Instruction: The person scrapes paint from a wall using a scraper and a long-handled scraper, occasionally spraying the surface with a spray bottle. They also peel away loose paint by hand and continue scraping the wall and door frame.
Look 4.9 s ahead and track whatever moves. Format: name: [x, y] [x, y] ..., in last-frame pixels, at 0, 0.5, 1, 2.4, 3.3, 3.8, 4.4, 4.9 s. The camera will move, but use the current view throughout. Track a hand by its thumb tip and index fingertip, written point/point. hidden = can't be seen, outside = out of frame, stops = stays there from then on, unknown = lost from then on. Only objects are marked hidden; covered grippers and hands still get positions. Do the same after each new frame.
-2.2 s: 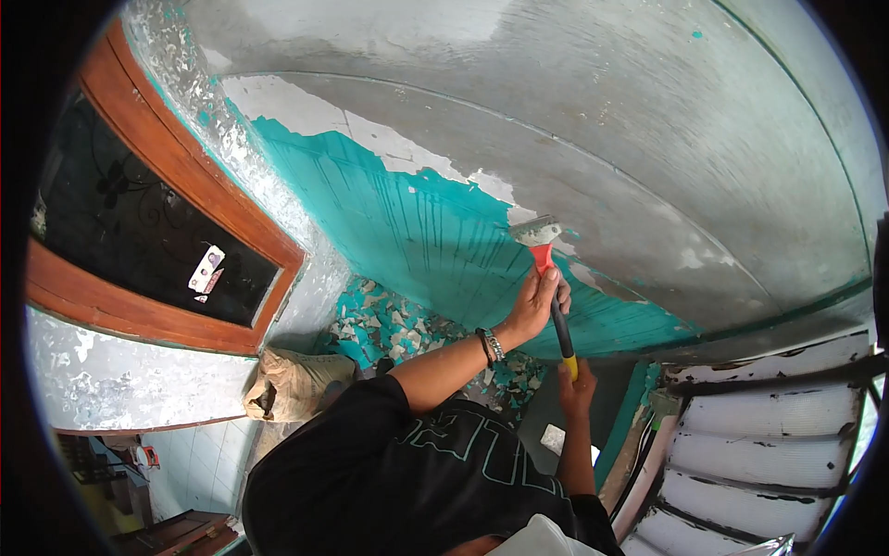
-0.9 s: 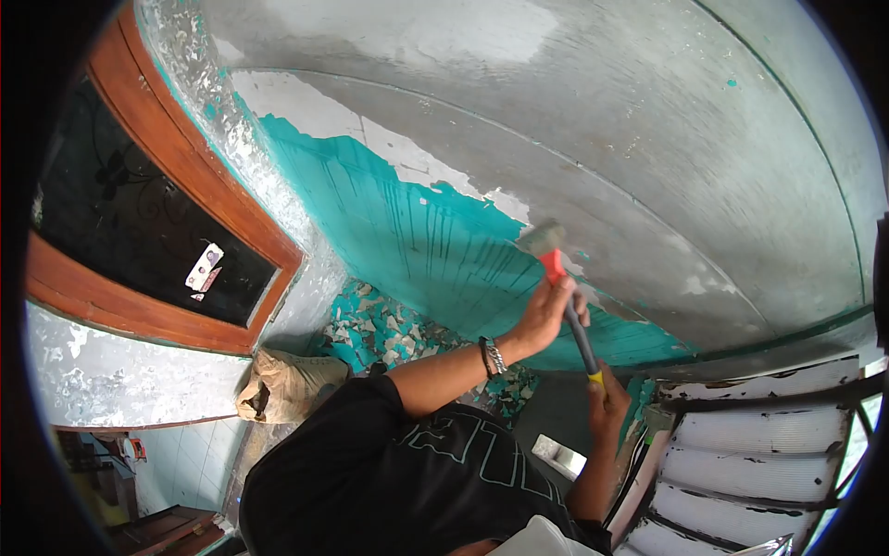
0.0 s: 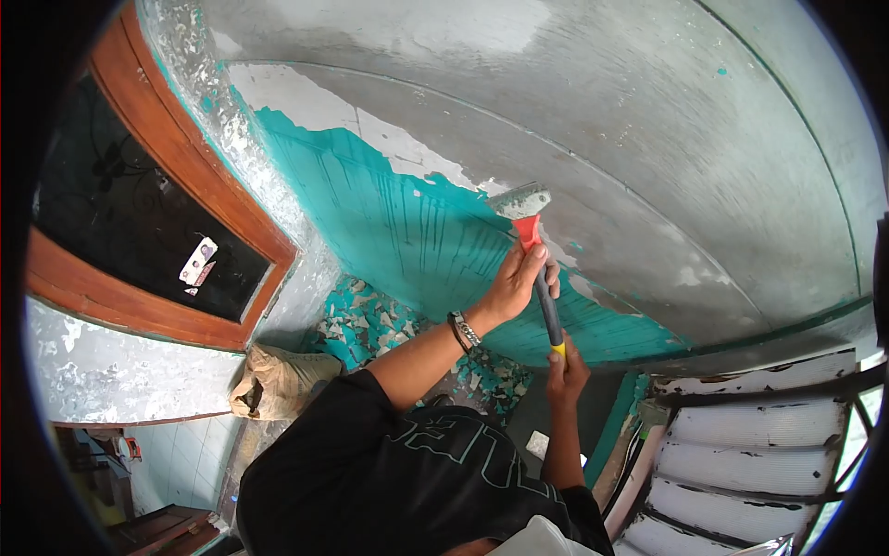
long scraper with red neck and black-yellow handle: [542, 282] [626, 293] [641, 268] [624, 298] [625, 300] [623, 301] [603, 297] [577, 256]
left hand: [540, 245]/[546, 256] [571, 238]/[604, 252] [381, 362]/[378, 355] [251, 323]/[246, 328] [254, 337]/[249, 337] [259, 321]/[255, 320] [251, 326]/[246, 328] [259, 335]/[254, 333]
right hand: [554, 352]/[564, 333] [685, 335]/[681, 293] [685, 251]/[657, 245] [666, 286]/[643, 278] [666, 292]/[644, 283] [662, 293]/[641, 284] [643, 297]/[624, 287] [604, 235]/[581, 231]

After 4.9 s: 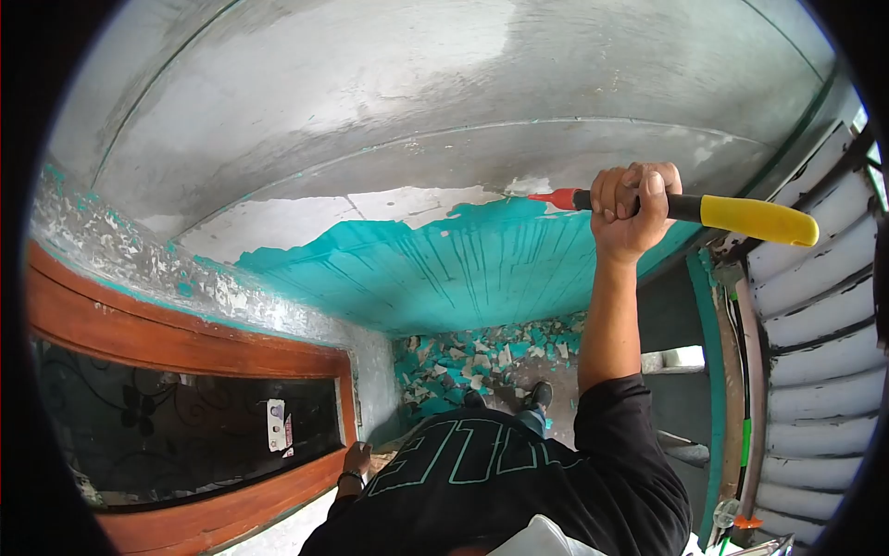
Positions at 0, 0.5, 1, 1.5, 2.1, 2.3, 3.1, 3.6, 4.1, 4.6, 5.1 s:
long scraper with red neck and black-yellow handle: [647, 204] [607, 188] [610, 195] [584, 192] [590, 213] [576, 205] [547, 208] [524, 219] [632, 204] [637, 208] [640, 200]
left hand: [369, 444]/[362, 446] [378, 420]/[375, 421] [383, 438]/[379, 441] [382, 440]/[374, 439] [379, 439]/[372, 440] stops
right hand: [658, 176]/[636, 182] [589, 154]/[587, 176] [602, 161]/[600, 184] [567, 157]/[568, 180] [581, 175]/[571, 190] [570, 172]/[561, 187] [542, 173]/[533, 187] [507, 189]/[510, 203] [631, 165]/[615, 181] [633, 178]/[623, 191] [634, 173]/[626, 186]

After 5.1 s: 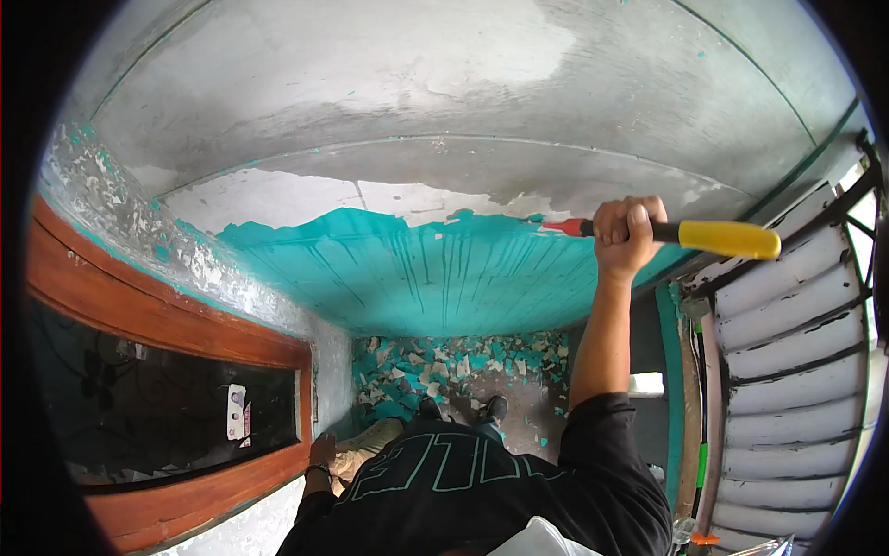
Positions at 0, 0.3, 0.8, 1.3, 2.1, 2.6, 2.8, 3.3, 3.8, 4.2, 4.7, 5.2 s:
long scraper with red neck and black-yellow handle: [639, 231] [659, 232] [518, 388] [498, 398] [446, 461] [415, 468] [401, 460] [384, 434] [400, 450] [427, 460] [479, 422] [530, 413]
clear spray bottle with orange trigger: [690, 535] [690, 535] [690, 535] [690, 535] [649, 458] [564, 352] [575, 340] [527, 345] [507, 376] [633, 433] [695, 543] [702, 539]
left hand: [332, 434]/[327, 435] [355, 399]/[353, 403] [502, 359]/[533, 371] [511, 371]/[512, 383] [452, 466]/[439, 462] [423, 471]/[413, 471] [410, 463]/[401, 465] [394, 437]/[381, 434] [409, 452]/[401, 451] [436, 465]/[425, 466] [486, 428]/[476, 421] [540, 405]/[530, 395]
right hand: [638, 206]/[628, 217] [661, 205]/[652, 217] [524, 393]/[531, 379] [668, 513]/[683, 517] [652, 446]/[668, 415] [558, 332]/[557, 307] [576, 313]/[585, 296] [516, 332]/[516, 310] [499, 368]/[492, 351] [623, 423]/[635, 399] [692, 540]/[705, 545] [698, 527]/[712, 538]

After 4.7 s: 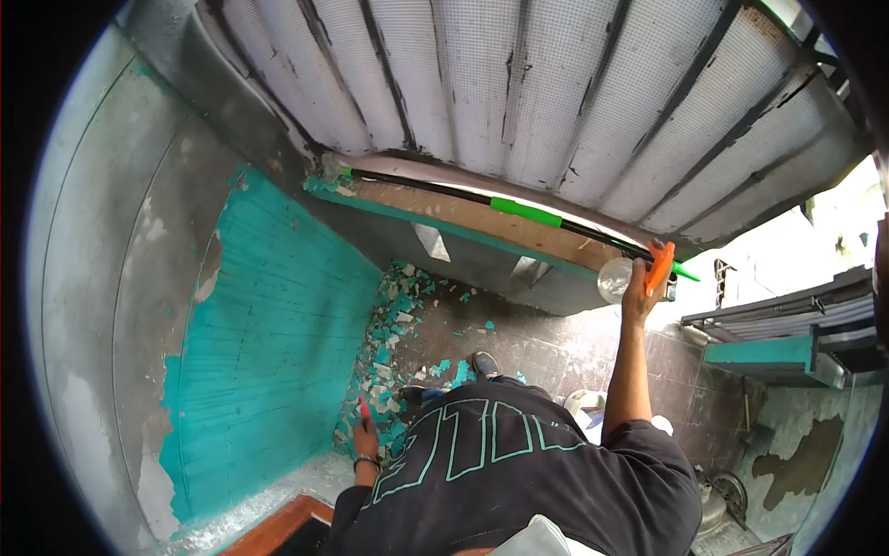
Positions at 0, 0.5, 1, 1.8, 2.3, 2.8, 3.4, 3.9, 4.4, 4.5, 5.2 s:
long scraper with red neck and black-yellow handle: [365, 420] [353, 387] [286, 366] [216, 312] [207, 318] [205, 321] [203, 329] [205, 326] [201, 336] [201, 325] [205, 316]
clear spray bottle with orange trigger: [628, 278] [609, 282] [594, 288] hidden hidden hidden hidden hidden hidden hidden hidden
left hand: [370, 418]/[367, 420] [346, 377]/[338, 378] [277, 361]/[278, 366] [190, 321]/[199, 318] [182, 324]/[190, 324] [181, 327]/[189, 328] [181, 338]/[187, 337] [180, 332]/[186, 333] [178, 343]/[182, 344] [177, 332]/[180, 332] [182, 324]/[185, 325]
right hand: [640, 261]/[665, 243] [612, 254]/[655, 234] [405, 345]/[396, 316] [272, 284]/[246, 281] [258, 283]/[240, 282] [249, 290]/[231, 288] [238, 295]/[222, 295] [252, 295]/[233, 294] [239, 302]/[222, 302] [248, 291]/[228, 292] [254, 286]/[235, 285]

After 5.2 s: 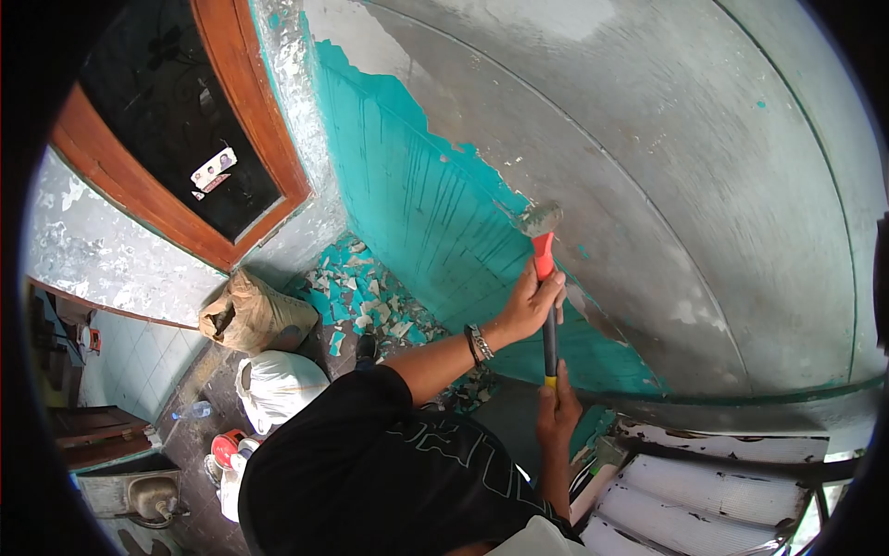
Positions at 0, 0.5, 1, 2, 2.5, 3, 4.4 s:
long scraper with red neck and black-yellow handle: [549, 303] [544, 300] [517, 307] [509, 285] [515, 307] [509, 299] [549, 302]
left hand: [559, 271]/[556, 270] [558, 268]/[553, 267] [540, 284]/[538, 275] [532, 258]/[534, 263] [539, 282]/[544, 288] [534, 271]/[535, 280] [547, 254]/[559, 278]
right hand: [544, 386]/[560, 359] [538, 379]/[555, 353] [492, 352]/[488, 347] [481, 325]/[475, 323] [493, 347]/[481, 349] [491, 342]/[478, 347] [542, 384]/[555, 358]

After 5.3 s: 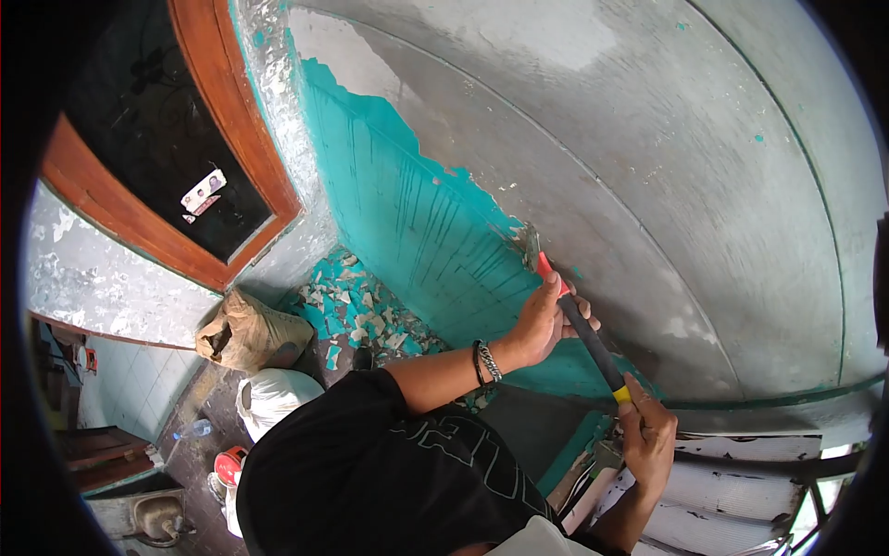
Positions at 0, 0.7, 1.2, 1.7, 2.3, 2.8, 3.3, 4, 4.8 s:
long scraper with red neck and black-yellow handle: [581, 325] [575, 304] [581, 303] [575, 301] [536, 305] [556, 332] [599, 304] [558, 271] [497, 213]
left hand: [549, 269]/[572, 293] [550, 246]/[573, 273] [563, 250]/[582, 275] [562, 253]/[573, 282] [544, 295]/[547, 295] [542, 340]/[556, 316] [593, 282]/[593, 276] [592, 259]/[555, 255] [518, 209]/[501, 203]
right hand: [627, 403]/[630, 376] [614, 399]/[623, 371] [613, 404]/[626, 377] [599, 396]/[611, 370] [530, 384]/[543, 364] [572, 411]/[577, 381] [682, 383]/[657, 382] [612, 352]/[607, 352] [534, 215]/[537, 245]

